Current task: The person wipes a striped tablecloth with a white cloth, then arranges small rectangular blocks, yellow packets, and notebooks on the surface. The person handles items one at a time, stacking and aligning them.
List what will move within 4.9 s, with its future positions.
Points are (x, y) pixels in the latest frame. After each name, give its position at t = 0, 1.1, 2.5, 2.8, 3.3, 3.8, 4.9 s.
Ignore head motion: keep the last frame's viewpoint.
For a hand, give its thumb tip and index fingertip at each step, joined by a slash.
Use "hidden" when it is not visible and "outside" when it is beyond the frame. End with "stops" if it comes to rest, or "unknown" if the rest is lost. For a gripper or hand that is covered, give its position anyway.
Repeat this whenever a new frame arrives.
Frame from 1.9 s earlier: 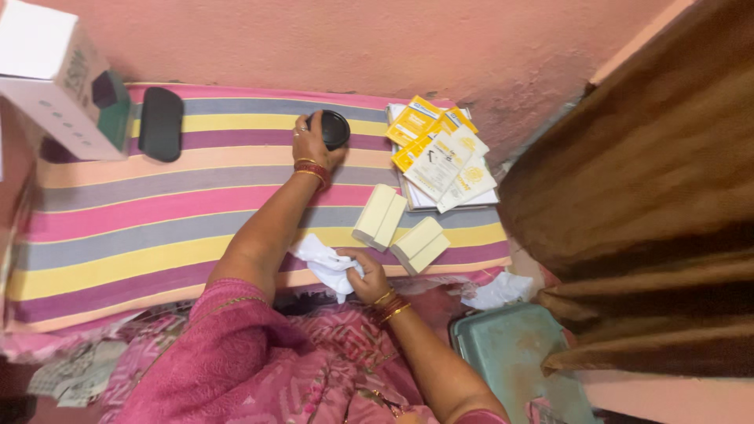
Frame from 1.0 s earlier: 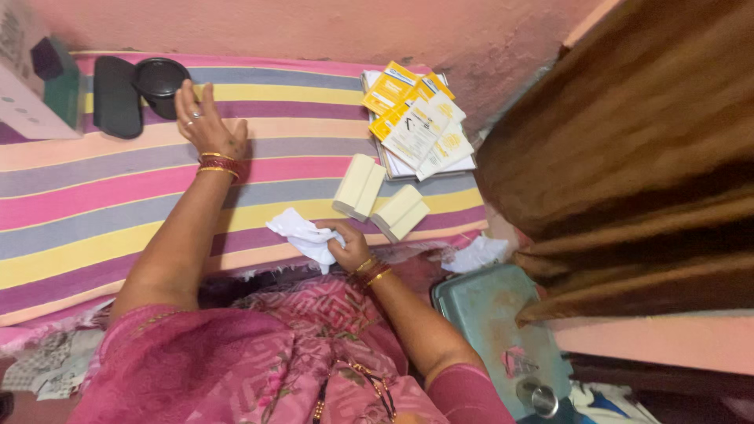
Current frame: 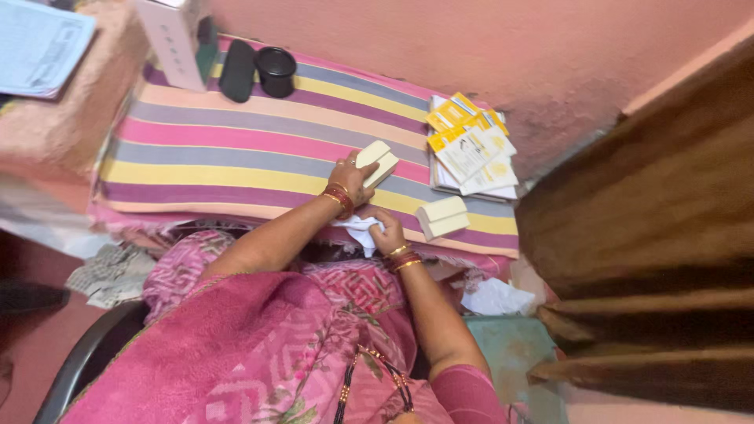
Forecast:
white wiping cloth: (360, 231) (350, 224) (355, 224) (354, 227) (354, 226) (355, 223) (309, 229)
cream rectangular block: (375, 164) (161, 138) (163, 145) stops
cream rectangular block: (443, 218) (443, 218) (323, 148) (219, 145) (214, 143) (210, 151) (210, 151)
left hand: (369, 192)/(375, 164) (189, 170)/(168, 141) (336, 164)/(303, 127) (241, 164)/(199, 131) (244, 171)/(199, 133) (337, 228)/(331, 200) (315, 223)/(331, 217)
right hand: (374, 227)/(365, 220) (375, 225)/(364, 217) (377, 225)/(369, 217) (377, 227)/(368, 219) (378, 227)/(368, 219) (379, 224)/(370, 217) (324, 262)/(327, 232)

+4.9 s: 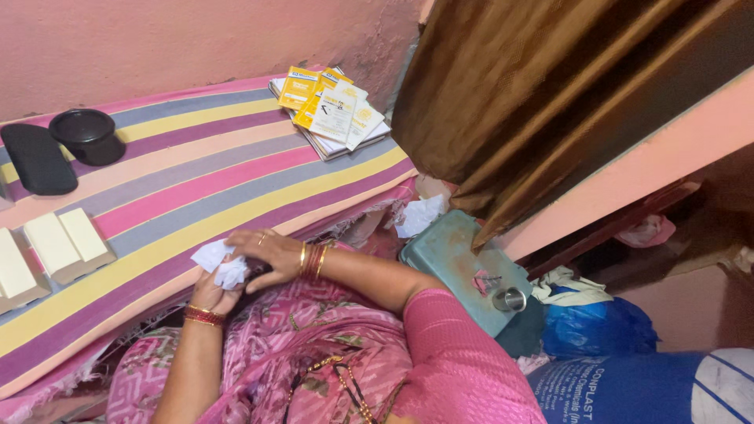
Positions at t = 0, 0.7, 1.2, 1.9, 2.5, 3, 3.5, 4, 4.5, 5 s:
white wiping cloth: (222, 264) (266, 291) (284, 304) (285, 304) (272, 309) (280, 307) (277, 310) (271, 306) (276, 309) (279, 310)
white printed leaflet: (333, 114) (327, 113) (179, 141) (157, 139) (142, 148) (142, 148) hidden hidden hidden hidden
yellow packet: (309, 111) (309, 111) (309, 111) (309, 111) (307, 110) (156, 131) (153, 141) stops
white packet with QR code: (364, 124) (364, 124) (364, 124) (364, 124) (364, 124) (364, 124) (364, 124) (358, 127) (262, 118) (195, 129)
left hand: (224, 255)/(237, 241) (275, 289)/(285, 284) (283, 314)/(293, 305) (284, 301)/(292, 303) (271, 308)/(283, 310) (281, 303)/(288, 306) (276, 309)/(285, 310) (280, 317)/(278, 316) stops
right hand: (255, 284)/(241, 256) (311, 161)/(328, 138) (206, 198)/(206, 162) (187, 184)/(187, 169) (291, 154)/(305, 129) (186, 180)/(177, 154) (222, 176)/(220, 158) (348, 163)/(348, 147) (296, 141)/(289, 138) (231, 150)/(230, 143)

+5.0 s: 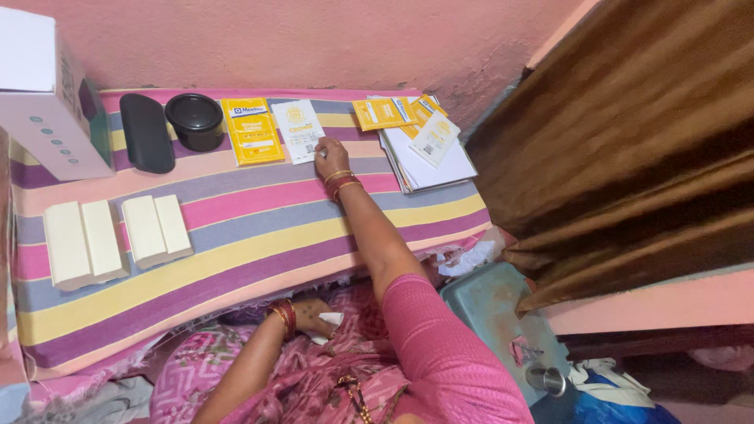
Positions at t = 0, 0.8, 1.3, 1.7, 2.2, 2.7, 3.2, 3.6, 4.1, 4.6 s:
yellow packet: (382, 113) (382, 113) (391, 100) (315, 115) (307, 123) stops
white packet with QR code: (435, 138) (435, 138) (435, 138) (435, 138) (435, 138) (446, 129) (422, 115) (346, 118) (340, 121) (340, 121)
right hand: (318, 152)/(319, 145) (309, 153)/(317, 142) (363, 118)/(363, 121) (327, 140)/(331, 136) (343, 142)/(352, 134) (424, 151)/(435, 150) (408, 146)/(417, 142) (360, 142)/(358, 135) (366, 129)/(368, 118) (380, 139)/(399, 126)

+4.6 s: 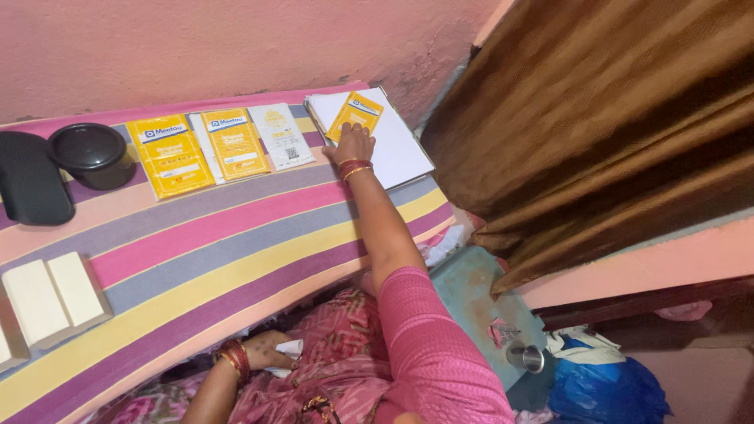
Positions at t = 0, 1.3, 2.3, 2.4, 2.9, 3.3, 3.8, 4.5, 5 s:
white wiping cloth: (286, 355) (285, 355) (276, 350) (276, 351) (266, 358) (258, 345) (262, 334) (229, 336) (227, 335)
yellow packet: (356, 117) (286, 141) stops
white paper pad: (383, 141) (380, 164) (402, 206) (396, 210) (399, 207) (400, 233) (329, 325) (274, 338) (265, 337)
left hand: (293, 367)/(291, 363) (290, 368)/(291, 361) (283, 363)/(280, 358) (282, 363)/(280, 358) (275, 371)/(276, 363) (263, 358)/(265, 347) (260, 353)/(262, 343) (235, 321)/(246, 316) (242, 318)/(243, 321)
right hand: (326, 150)/(346, 134) (342, 172)/(342, 161) (386, 206)/(391, 210) (395, 209)/(402, 216) (378, 206)/(379, 210) (378, 215)/(380, 208) (333, 265)/(329, 251) (296, 290)/(303, 287) (329, 277)/(326, 257)

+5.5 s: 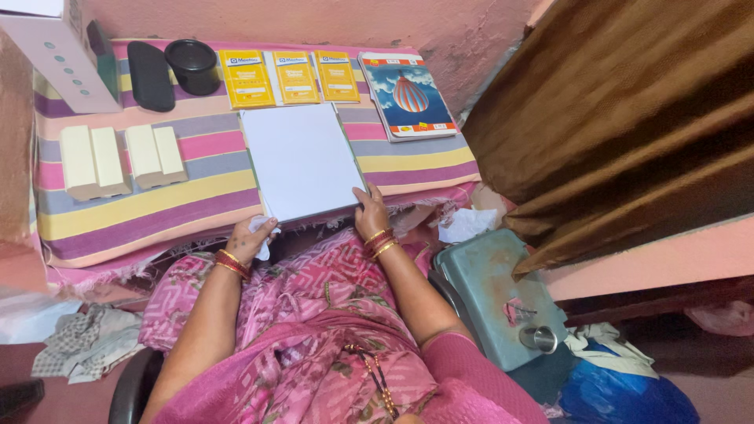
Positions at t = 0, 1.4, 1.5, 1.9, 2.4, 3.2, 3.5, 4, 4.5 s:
white paper pad: (303, 160) (298, 168) (299, 168) (296, 168) (295, 167) (295, 163) (292, 162) (298, 161) (287, 164)
hot-air balloon notebook: (406, 95) (409, 95) (410, 97) (409, 99) (409, 98) (414, 115) (403, 136) (400, 139) (377, 128)
left hand: (274, 221)/(276, 227) (264, 223)/(269, 227) stops
right hand: (360, 208)/(355, 189) (390, 142)/(396, 139) (385, 145)/(394, 140) (399, 145)/(399, 140) (395, 143)/(396, 139) (401, 161)/(402, 162) (422, 159)/(440, 151) (424, 156)/(426, 162) (421, 145)/(423, 137)

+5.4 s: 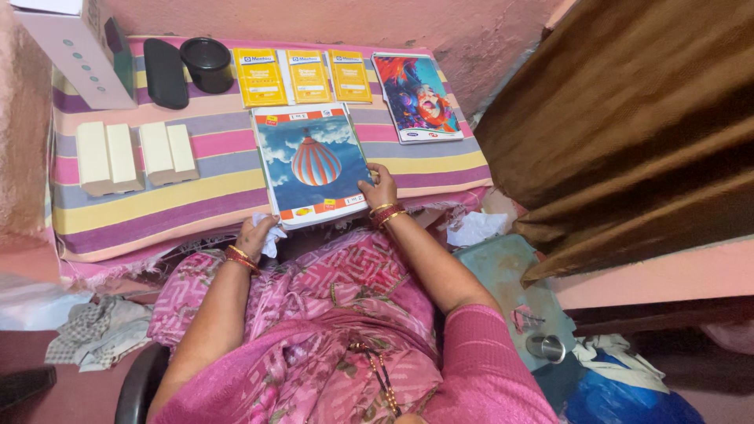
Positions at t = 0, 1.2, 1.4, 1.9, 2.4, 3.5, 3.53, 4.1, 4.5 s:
white paper pad: (263, 168) (260, 166) (260, 165) (261, 164) (262, 164) (353, 141) (354, 143) (357, 150) (356, 149)
notebook with colorful face cover: (416, 97) (416, 97) (416, 97) (416, 97) (416, 97) (418, 87) (419, 89) (410, 114) (415, 150)
right hand: (359, 184)/(368, 167) (357, 182)/(359, 174) (356, 182)/(359, 173) (355, 180)/(358, 172) (355, 179)/(358, 171) (398, 133)/(409, 127) (400, 132)/(408, 127) (419, 134)/(421, 128) (407, 197)/(414, 193)

